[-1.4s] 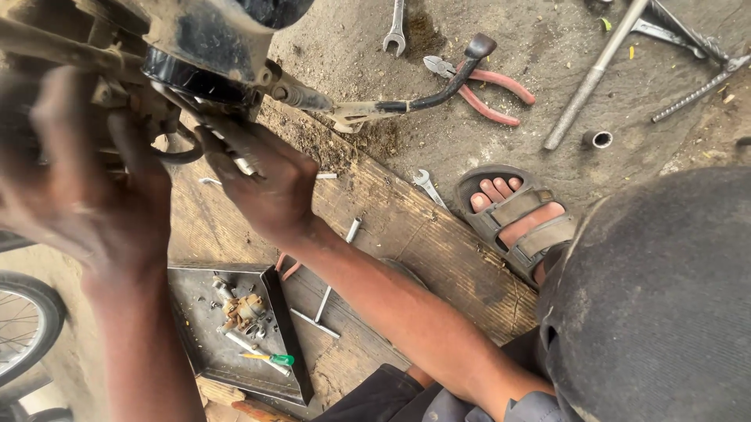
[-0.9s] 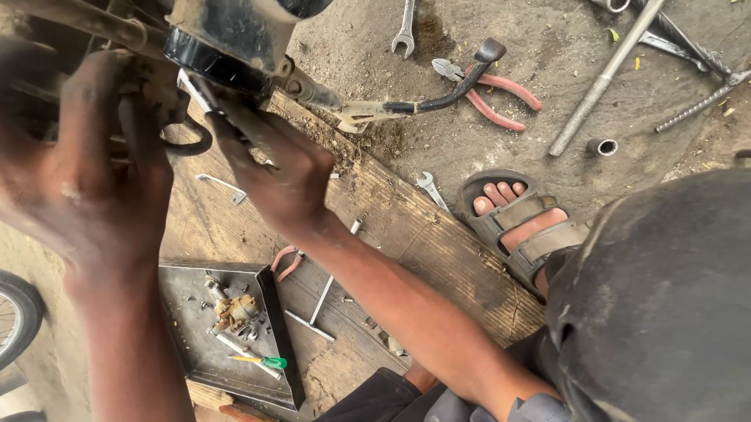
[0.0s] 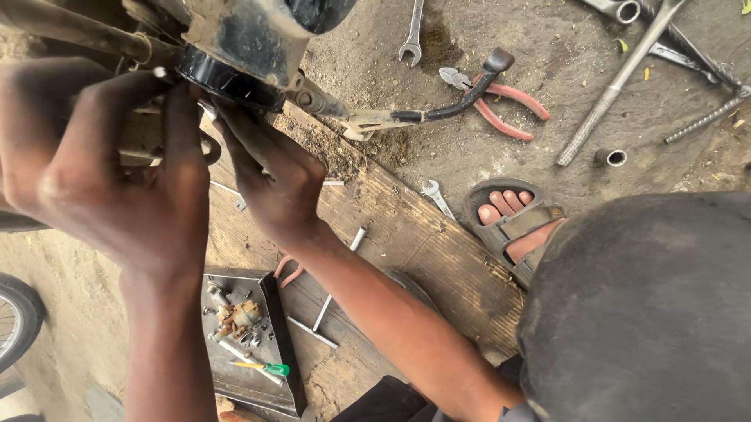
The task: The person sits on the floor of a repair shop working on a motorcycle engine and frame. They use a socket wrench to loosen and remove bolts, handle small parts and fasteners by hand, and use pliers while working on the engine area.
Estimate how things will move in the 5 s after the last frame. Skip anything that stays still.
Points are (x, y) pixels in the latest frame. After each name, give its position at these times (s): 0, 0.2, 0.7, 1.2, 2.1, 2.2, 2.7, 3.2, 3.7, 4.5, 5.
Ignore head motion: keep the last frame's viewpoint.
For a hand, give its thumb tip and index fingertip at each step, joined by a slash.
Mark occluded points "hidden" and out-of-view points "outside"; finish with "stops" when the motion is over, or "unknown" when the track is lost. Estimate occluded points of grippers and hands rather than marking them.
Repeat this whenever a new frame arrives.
small silver socket wrench: (229, 135) (239, 162) (222, 160) (217, 158) (207, 138) (211, 138) (215, 153) (234, 156) (242, 176) (253, 187) (246, 188)
thin metal wrench: (176, 84) (158, 97) hidden hidden (133, 67) (145, 77) (148, 93) (171, 124) (181, 149) hidden hidden
left hand: (163, 117)/(152, 95) (125, 112)/(121, 89) (112, 105)/(114, 85) (109, 93)/(99, 48) (103, 95)/(95, 72) (110, 100)/(104, 79) (88, 90)/(80, 54) (137, 140)/(125, 120) (152, 171)/(140, 149) (116, 160)/(134, 132) (114, 178)/(121, 152)
right hand: (225, 127)/(228, 99) (230, 154)/(230, 124) (208, 165)/(212, 129) (196, 163)/(175, 130) (184, 175)/(179, 122) (190, 177)/(204, 93) (202, 194)/(212, 109) (229, 169)/(217, 166) (238, 155)/(247, 152) (240, 165)/(285, 135) (230, 168)/(248, 143)

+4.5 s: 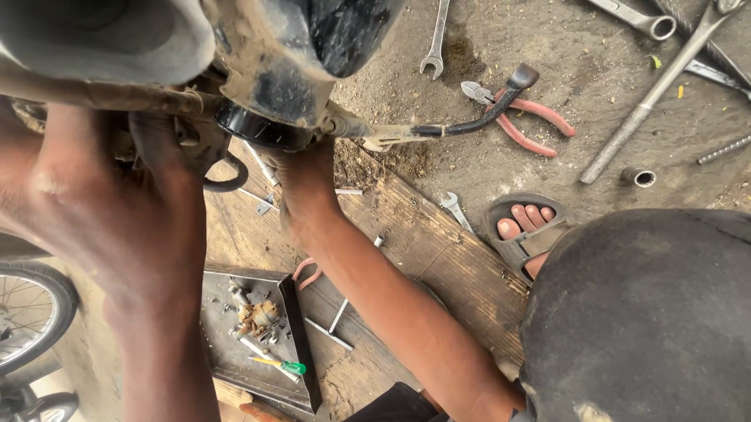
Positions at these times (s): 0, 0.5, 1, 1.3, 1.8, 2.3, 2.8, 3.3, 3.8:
small silver socket wrench: (261, 163) (255, 164) (250, 157) (251, 162) (250, 174) (240, 170) (246, 160) hidden hidden
left hand: (116, 120)/(133, 94) (114, 138)/(120, 113) (128, 157)/(121, 151) (143, 169)/(126, 159) (115, 169)/(82, 100) (146, 155)/(129, 117) (166, 122)/(162, 99) (171, 118)/(153, 93) (177, 222)/(193, 206)
right hand: (248, 139)/(296, 114) (238, 142)/(259, 120) (246, 139)/(274, 112) (250, 143)/(274, 118) (244, 157)/(259, 129) (253, 149)/(248, 139) (262, 144)/(257, 143) (260, 144)/(257, 136) (207, 139)/(228, 117)

